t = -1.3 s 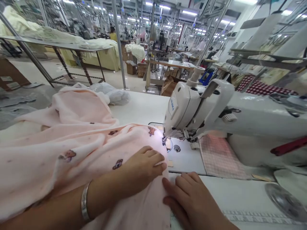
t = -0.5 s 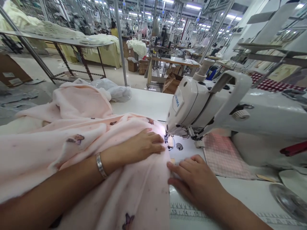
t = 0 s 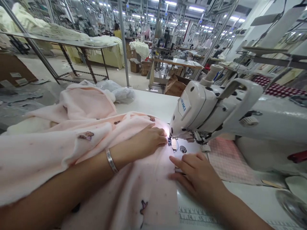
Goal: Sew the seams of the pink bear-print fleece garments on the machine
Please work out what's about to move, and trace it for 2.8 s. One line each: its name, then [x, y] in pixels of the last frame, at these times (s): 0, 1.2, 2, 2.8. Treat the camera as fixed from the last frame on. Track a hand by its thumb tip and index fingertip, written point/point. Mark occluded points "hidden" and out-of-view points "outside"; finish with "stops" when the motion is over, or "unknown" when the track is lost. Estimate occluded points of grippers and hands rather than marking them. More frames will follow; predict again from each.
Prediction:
pink bear-print fleece garment: [98, 141] [92, 139] [93, 137] [97, 133]
left hand: [164, 142]/[165, 147] [168, 166]/[161, 171] [165, 160]/[168, 148] [167, 152]/[170, 140]
right hand: [172, 172]/[170, 159] [176, 175]/[173, 175] [172, 167]/[173, 168] [172, 160]/[171, 160]

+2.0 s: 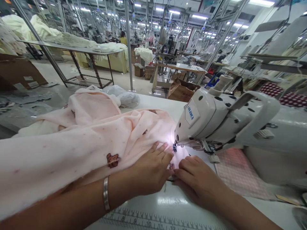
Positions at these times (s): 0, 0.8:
left hand: [170, 169]/[173, 155] [172, 160]/[175, 147]
right hand: [177, 176]/[178, 177] [178, 169]/[176, 168]

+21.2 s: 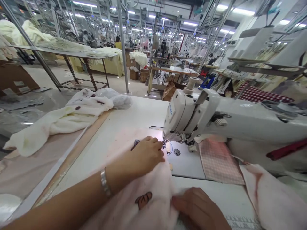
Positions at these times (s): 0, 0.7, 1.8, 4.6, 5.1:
pink bear-print fleece garment: [137, 185] [120, 195] [127, 168] hidden [75, 183]
left hand: [169, 161]/[161, 163] [178, 217]/[170, 218] [173, 201]/[167, 193] unknown

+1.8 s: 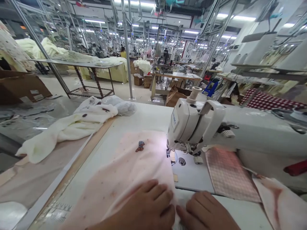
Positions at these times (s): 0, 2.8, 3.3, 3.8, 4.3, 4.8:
pink bear-print fleece garment: [130, 179] hidden [78, 197] [116, 195] [114, 190] [114, 199]

